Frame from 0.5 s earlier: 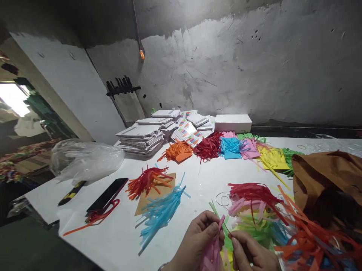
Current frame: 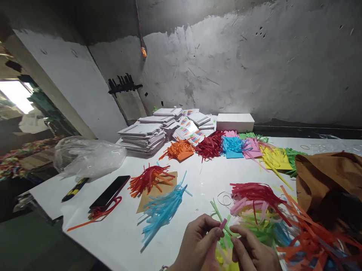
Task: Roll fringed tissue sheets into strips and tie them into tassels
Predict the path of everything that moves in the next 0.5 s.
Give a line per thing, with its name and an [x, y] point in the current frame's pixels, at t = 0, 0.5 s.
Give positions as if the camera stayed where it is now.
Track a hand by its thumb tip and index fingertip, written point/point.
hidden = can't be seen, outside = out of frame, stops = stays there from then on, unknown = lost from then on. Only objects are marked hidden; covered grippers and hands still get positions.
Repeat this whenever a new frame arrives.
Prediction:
pink tissue tassel: [214, 252] [209, 266]
left hand: [223, 230]/[219, 231] [225, 241]/[218, 244]

